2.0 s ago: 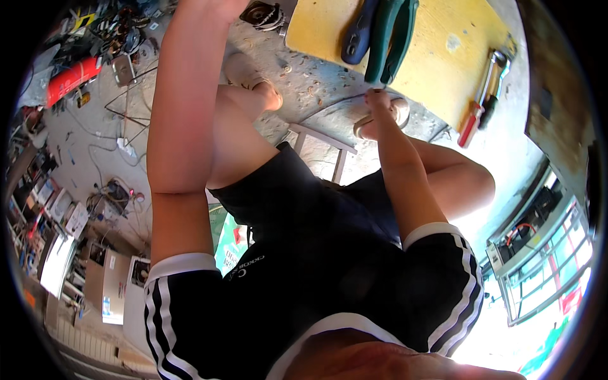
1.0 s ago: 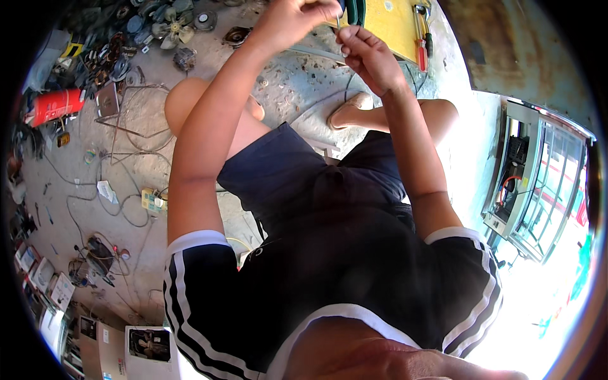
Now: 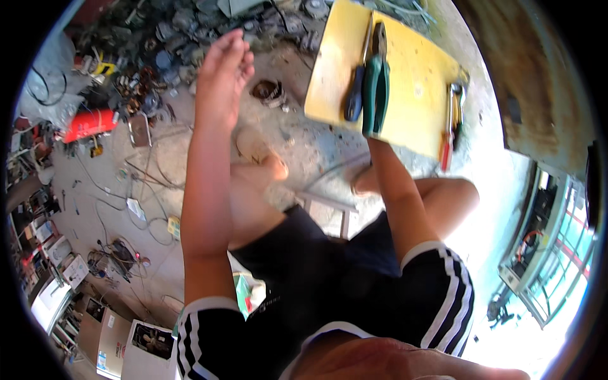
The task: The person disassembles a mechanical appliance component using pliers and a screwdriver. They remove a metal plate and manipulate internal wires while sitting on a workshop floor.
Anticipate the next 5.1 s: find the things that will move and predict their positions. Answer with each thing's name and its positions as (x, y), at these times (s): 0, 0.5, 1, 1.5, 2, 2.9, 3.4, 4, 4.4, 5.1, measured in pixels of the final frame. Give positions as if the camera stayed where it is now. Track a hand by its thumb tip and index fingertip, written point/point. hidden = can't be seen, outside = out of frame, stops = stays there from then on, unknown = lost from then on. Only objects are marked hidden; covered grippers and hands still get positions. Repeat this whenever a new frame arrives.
left hand: (237, 43)/(238, 35) (270, 48)/(269, 40) (271, 43)/(268, 40) (272, 41)/(277, 38) (270, 45)/(273, 37) (274, 16)/(282, 10) (242, 17)/(249, 12) (168, 55)/(204, 24) (141, 80)/(170, 44) (99, 148)/(112, 130)
right hand: (353, 103)/(350, 105) (344, 97)/(341, 99) (343, 102)/(341, 104) (305, 149)/(301, 146) (263, 36)/(271, 35) unknown

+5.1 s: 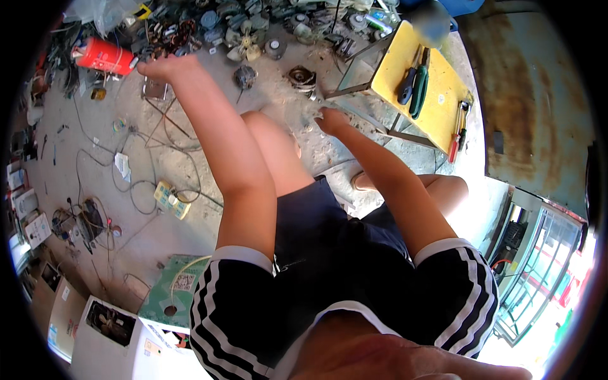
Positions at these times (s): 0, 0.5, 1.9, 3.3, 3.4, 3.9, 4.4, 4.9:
dark metal fan motor: (245, 77) (245, 77) (250, 66) (435, 155) (448, 141) (439, 25) (434, 26) (423, 25)
green-handled pliers: (420, 82) (420, 82) (420, 82) (420, 82) (420, 82) (432, 84) (451, 97) (463, 107)
left hand: (139, 61)/(153, 55) outside (334, 1)/outside (420, 132)/(408, 124) (430, 120)/(420, 113) (420, 14)/(405, 20) (420, 14)/(399, 21) (409, 15)/(389, 22)
right hand: (314, 121)/(319, 115) (313, 134)/(315, 130) (261, 68)/(264, 79) (433, 149)/(421, 145) (446, 139)/(430, 133) (419, 67)/(422, 69) (426, 76)/(423, 84) (431, 100)/(449, 99)

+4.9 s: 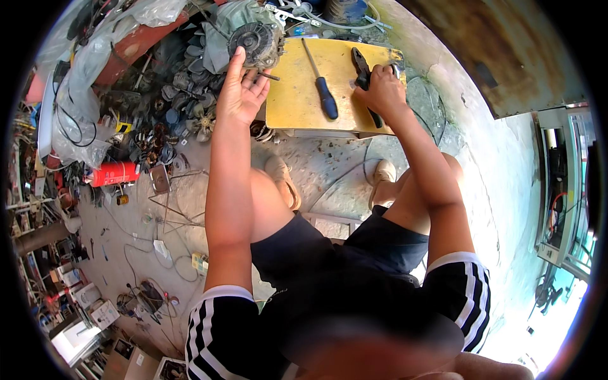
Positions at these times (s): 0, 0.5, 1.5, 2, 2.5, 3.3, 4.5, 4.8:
dark metal fan motor: (257, 46) (264, 49) (295, 54) (284, 51) (282, 63) (308, 83) (321, 99) (316, 94)
dark blue-handled screwdriver: (323, 89) (333, 80) (331, 90) (327, 91) (378, 85) (376, 117) stops
ratchet wrench with black grip: (396, 71) (396, 71) (402, 70) (334, 81) (380, 72) (387, 74) (355, 85) (356, 83)
left hand: (241, 49)/(253, 58) (251, 53)/(256, 59) (284, 56)/(281, 61) (272, 53)/(274, 59) (271, 66)/(269, 70) (307, 101)/(295, 68) (314, 116)/(321, 78) (311, 111)/(308, 74)
right hand: (355, 88)/(378, 73) (331, 104)/(349, 84) (403, 77)/(409, 76) (323, 99)/(341, 90) (371, 94)/(383, 93) (387, 80)/(385, 82) (361, 91)/(353, 89) (360, 90)/(354, 87)

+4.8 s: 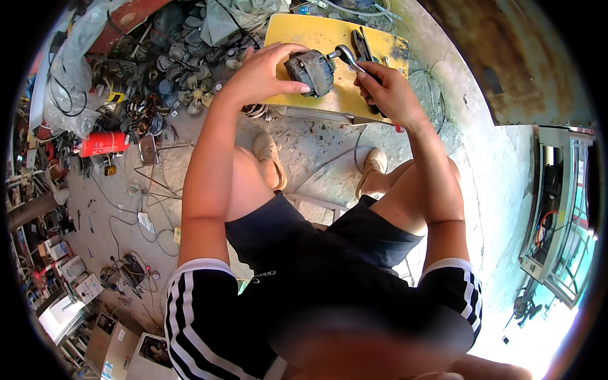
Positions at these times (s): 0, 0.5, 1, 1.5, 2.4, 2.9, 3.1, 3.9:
dark metal fan motor: (311, 72) (310, 73) (309, 73) (311, 71) (313, 69) (319, 67) (316, 60) (312, 55)
ratchet wrench with black grip: (354, 65) (348, 66) (358, 72) (358, 55) (333, 49) (342, 51) (339, 47) (325, 35)
left hand: (303, 89)/(305, 51) (302, 88)/(304, 51) (301, 87)/(304, 53) (304, 87)/(304, 50) (328, 95)/(301, 46) (326, 87)/(309, 45) (323, 82)/(308, 39) (322, 75)/(296, 31)
right hand: (358, 73)/(353, 70) (350, 74)/(343, 70) (352, 62)/(348, 74) (340, 47)/(342, 60) (349, 57)/(348, 65) (349, 57)/(346, 57) (347, 55)/(345, 53) (319, 37)/(335, 39)

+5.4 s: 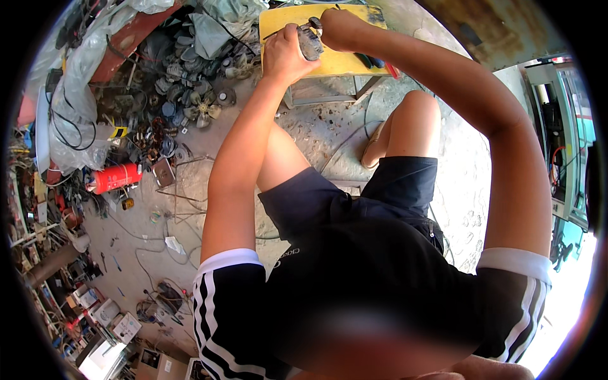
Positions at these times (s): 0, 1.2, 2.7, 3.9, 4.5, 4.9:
dark metal fan motor: (309, 43) (298, 42) (327, 46) (306, 44) stops
ratchet wrench with black grip: (317, 27) (304, 30) (350, 15) (305, 25) (335, 18) (324, 23)
left hand: (316, 57)/(295, 28) (313, 59)/(281, 32) (328, 57)/(311, 26) (320, 61)/(289, 34) stops
right hand: (325, 34)/(328, 33) (314, 39)/(305, 24) (344, 23)/(346, 27) (330, 47)/(313, 28) (340, 35)/(336, 15) (332, 28)/(323, 20)

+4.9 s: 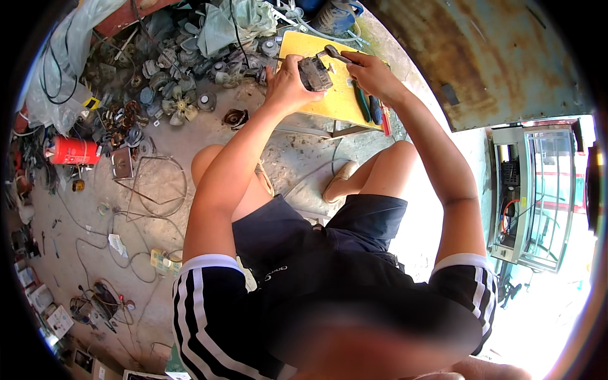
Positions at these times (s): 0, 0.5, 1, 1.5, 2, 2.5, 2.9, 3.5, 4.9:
ratchet wrench with black grip: (341, 57) (332, 50) (326, 42) (328, 52) (329, 61) (351, 56) (341, 54) (331, 48) (332, 68)
right hand: (348, 65)/(340, 54) (336, 47)/(341, 55) (312, 30)/(317, 38) (326, 69)/(328, 64) (338, 91)/(336, 68) (350, 77)/(354, 58) (349, 65)/(345, 54) (335, 52)/(342, 60) (338, 90)/(335, 65)

